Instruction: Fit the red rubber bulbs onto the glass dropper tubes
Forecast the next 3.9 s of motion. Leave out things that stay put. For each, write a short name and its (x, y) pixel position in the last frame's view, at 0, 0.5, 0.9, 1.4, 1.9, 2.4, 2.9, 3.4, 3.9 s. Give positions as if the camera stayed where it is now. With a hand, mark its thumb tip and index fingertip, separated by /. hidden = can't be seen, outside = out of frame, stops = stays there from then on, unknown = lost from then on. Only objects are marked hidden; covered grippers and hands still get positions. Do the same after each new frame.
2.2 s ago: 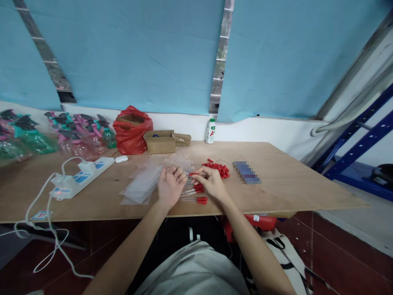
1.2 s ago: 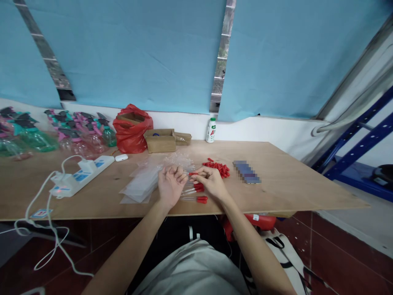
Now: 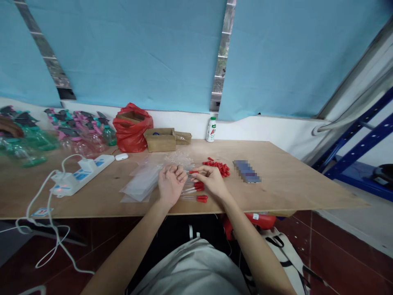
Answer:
left hand: (168, 164)/(171, 173) (168, 163)/(172, 172) (167, 165)/(171, 173) (167, 165)/(172, 175) (167, 166)/(174, 175) (171, 163)/(174, 175) (175, 163)/(177, 174) (176, 164)/(177, 174) (164, 163)/(172, 173)

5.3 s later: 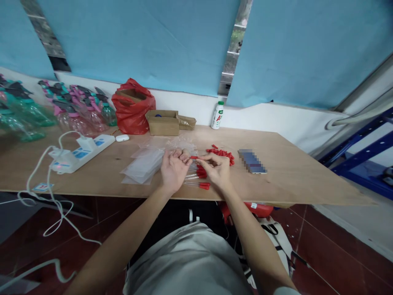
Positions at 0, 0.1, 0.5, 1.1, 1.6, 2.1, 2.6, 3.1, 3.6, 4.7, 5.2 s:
clear glass dropper tube: (185, 158) (185, 158) (187, 158) (188, 155) (192, 164) hidden hidden hidden hidden hidden hidden
red rubber bulb: (193, 157) (194, 157) (196, 156) (198, 155) (202, 165) hidden hidden hidden hidden hidden hidden
clear glass dropper tube: hidden hidden hidden hidden hidden hidden (194, 150) (194, 147) (189, 150) (185, 153) (184, 153)
red rubber bulb: hidden hidden hidden hidden hidden hidden hidden hidden hidden (211, 147) (210, 137)
left hand: (167, 147)/(176, 159) (167, 148)/(175, 158) (173, 151)/(178, 157) (178, 142)/(181, 151) (184, 156)/(186, 157) (183, 158)/(188, 157) (181, 157)/(184, 155) (183, 155)/(185, 151) (186, 156)/(189, 154) (184, 157)/(186, 157) (185, 155)/(186, 156)
right hand: (197, 161)/(197, 160) (198, 160)/(197, 160) (201, 160)/(199, 160) (199, 159)/(200, 155) (204, 164)/(203, 165) (202, 154)/(198, 155) (202, 160)/(199, 160) (204, 148)/(200, 147) (196, 147)/(194, 146) (213, 143)/(212, 149) (209, 138)/(206, 137)

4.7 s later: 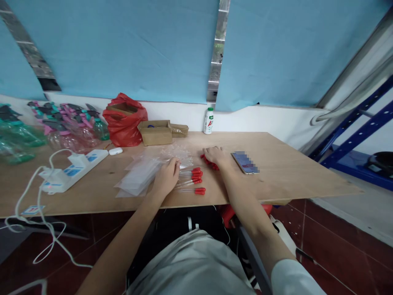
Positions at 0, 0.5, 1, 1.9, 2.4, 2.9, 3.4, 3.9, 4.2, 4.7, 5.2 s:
red rubber bulb: (204, 152) (202, 143) (187, 154) (184, 153) (184, 154) (183, 154) (185, 157) (185, 157) (185, 158) stops
right hand: (206, 149)/(206, 154) (201, 144)/(198, 143) (185, 153)/(188, 150) (184, 154)/(186, 149) (182, 159)/(185, 156) (182, 158)/(186, 155) (183, 160)/(187, 157) (184, 161)/(187, 158) (184, 161)/(186, 159) (185, 161)/(185, 159) (185, 163)/(185, 162)

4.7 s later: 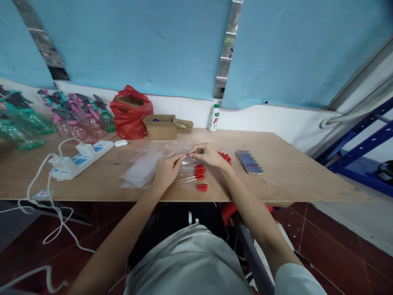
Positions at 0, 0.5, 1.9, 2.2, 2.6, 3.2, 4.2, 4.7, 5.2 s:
red rubber bulb: (189, 155) (190, 156) (187, 157) (188, 157) (189, 155) (197, 159) hidden hidden hidden
right hand: (189, 157)/(189, 155) (189, 158)/(189, 157) (189, 159)/(189, 157) (189, 159)/(188, 157) (190, 160)/(188, 154) (197, 161)/(198, 159) (197, 161)/(195, 163) (193, 154)/(194, 154) (186, 160)/(188, 160)

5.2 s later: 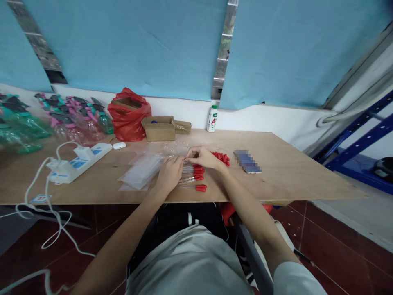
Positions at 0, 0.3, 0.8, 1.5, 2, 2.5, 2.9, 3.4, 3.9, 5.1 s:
red rubber bulb: hidden hidden hidden (215, 152) (212, 153) (194, 155) (186, 156) stops
right hand: (184, 161)/(186, 161) (204, 145)/(206, 146) (214, 151)/(215, 152) (213, 154)/(215, 153) (212, 155)/(216, 155) (189, 162)/(192, 159) (183, 161)/(186, 161) (184, 159)/(184, 158) stops

